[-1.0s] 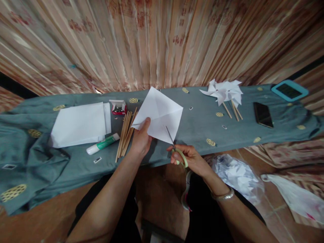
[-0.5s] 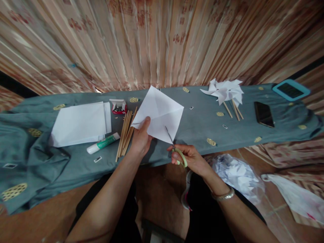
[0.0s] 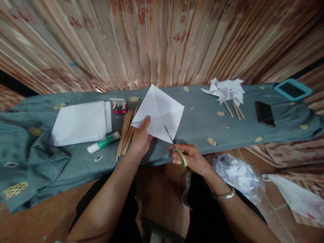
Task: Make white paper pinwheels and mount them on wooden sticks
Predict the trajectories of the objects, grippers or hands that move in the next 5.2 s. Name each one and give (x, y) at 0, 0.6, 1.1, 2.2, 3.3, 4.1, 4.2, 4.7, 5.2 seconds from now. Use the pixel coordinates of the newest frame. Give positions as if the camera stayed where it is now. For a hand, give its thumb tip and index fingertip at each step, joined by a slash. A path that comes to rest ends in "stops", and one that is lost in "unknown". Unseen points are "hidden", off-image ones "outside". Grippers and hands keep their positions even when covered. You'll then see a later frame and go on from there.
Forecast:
creased white paper square: (158, 115) (163, 117) (163, 118) (164, 119) (151, 116) (171, 140) (172, 135) (167, 124) (146, 113)
scissors with pale green handles: (175, 147) (176, 147) (176, 147) (177, 146) (183, 152) (197, 130) (199, 128) (190, 123) (176, 133)
left hand: (149, 117)/(147, 110) (155, 118)/(153, 113) (156, 118)/(153, 113) (158, 119)/(156, 115) (145, 117)/(142, 111) (162, 132)/(163, 133) (158, 129)/(164, 130) (174, 136)/(172, 136) (155, 123)/(149, 118)
right hand: (171, 156)/(168, 153) (172, 153)/(170, 155) (171, 154)/(174, 153) (171, 151)/(172, 151) (184, 162)/(175, 153) (187, 139)/(189, 132) (187, 135)/(191, 129) (178, 127)/(182, 122) (168, 139)/(168, 138)

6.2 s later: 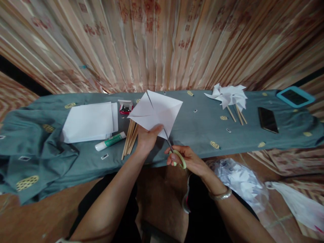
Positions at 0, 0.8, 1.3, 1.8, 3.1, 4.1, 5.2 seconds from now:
creased white paper square: (155, 113) (156, 114) (155, 114) (155, 114) (158, 116) (160, 118) (164, 120)
left hand: (164, 124)/(155, 113) (163, 125)/(159, 120) (160, 125)/(158, 122) (159, 125)/(156, 117) (163, 127)/(161, 124) (165, 130)/(163, 128) (169, 133)/(165, 128)
right hand: (169, 156)/(167, 159) (170, 155)/(167, 159) (169, 155)/(167, 159) (167, 156)/(166, 157) (167, 156)/(167, 155) (167, 153)/(168, 153) (168, 153)/(169, 152)

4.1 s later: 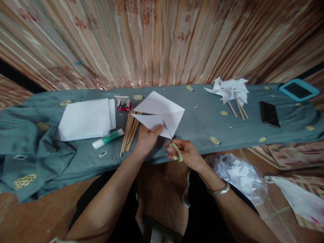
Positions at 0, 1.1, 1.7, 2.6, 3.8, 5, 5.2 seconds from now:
creased white paper square: (158, 114) (162, 116) (161, 116) (161, 116) (172, 130) (156, 108) (158, 110)
scissors with pale green handles: (172, 142) (173, 141) (173, 141) (172, 142) (198, 127) (185, 144) (184, 143)
left hand: (164, 126)/(162, 124) (168, 129)/(163, 124) (167, 129)/(163, 126) (164, 125)/(160, 123) (165, 127)/(165, 127) (164, 119)/(151, 105) (166, 121)/(152, 105)
right hand: (166, 150)/(167, 149) (166, 149)/(168, 149) (165, 151)/(167, 148) (166, 149)/(169, 153) (189, 135)/(189, 132) (189, 150)/(176, 154) (186, 148)/(175, 152)

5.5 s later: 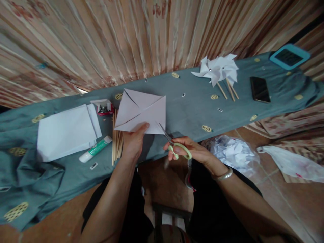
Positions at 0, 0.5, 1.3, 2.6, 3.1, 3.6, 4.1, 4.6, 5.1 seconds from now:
creased white paper square: (142, 112) (143, 112) (143, 113) (150, 109) (150, 109) (149, 109) (156, 111) (155, 112) (158, 114)
left hand: (151, 124)/(136, 109) (152, 125)/(138, 110) (151, 125)/(140, 112) (155, 121)/(149, 115) (156, 121)/(148, 111) (155, 121)/(149, 113) (161, 125)/(156, 119) (160, 125)/(156, 119) (164, 128)/(159, 121)
right hand: (173, 149)/(165, 152) (172, 149)/(164, 151) (170, 154)/(165, 152) (171, 155)/(166, 150) (170, 157)/(166, 148) (168, 157)/(167, 148) (169, 152)/(167, 148) stops

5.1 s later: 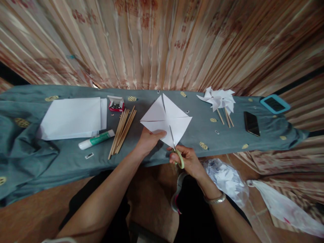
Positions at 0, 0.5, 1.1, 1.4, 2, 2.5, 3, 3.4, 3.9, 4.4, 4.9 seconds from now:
creased white paper square: (167, 119) (167, 120) (167, 120) (167, 120) (167, 121) (166, 121) (156, 119) (146, 119) (151, 121) stops
scissors with pale green handles: (176, 149) (175, 149) (175, 148) (175, 148) (175, 147) (174, 147) (171, 154) (180, 155) (168, 146) (167, 143) (164, 143)
left hand: (169, 133)/(165, 127) (170, 133)/(165, 125) (169, 133)/(165, 126) (170, 133)/(165, 126) (169, 134)/(165, 126) (170, 134)/(164, 127) (160, 131)/(155, 119) (151, 131)/(144, 117) (155, 134)/(149, 121) (155, 132)/(150, 122) (153, 131)/(148, 124)
right hand: (168, 157)/(168, 154) (168, 157)/(167, 154) (170, 154)/(168, 155) (169, 154)/(169, 155) (169, 153)/(169, 155) (169, 153)/(168, 155) (167, 163)/(166, 165) (181, 164)/(173, 164) (167, 153)/(164, 158) (166, 151)/(166, 159) (161, 151)/(161, 157)

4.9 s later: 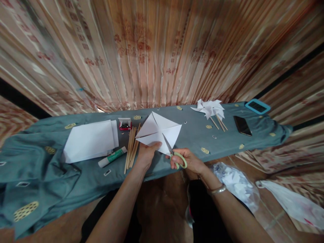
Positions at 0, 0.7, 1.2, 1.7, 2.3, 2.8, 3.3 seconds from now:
creased white paper square: (158, 132) (159, 131) (158, 131) (156, 136) (161, 141) stops
scissors with pale green handles: (173, 152) (172, 152) (172, 152) (197, 142) (191, 132) (190, 135) (190, 136)
left hand: (163, 142)/(157, 137) (163, 142)/(158, 133) (163, 142)/(156, 132) (161, 143)/(155, 136) (156, 143)/(146, 129) (176, 153)/(182, 145) (187, 155)/(191, 141)
right hand: (172, 158)/(171, 164) (171, 157)/(172, 166) (170, 157)/(170, 165) (192, 146)/(196, 139) (192, 138)/(195, 134) (192, 137)/(194, 137) (191, 139)/(193, 138)

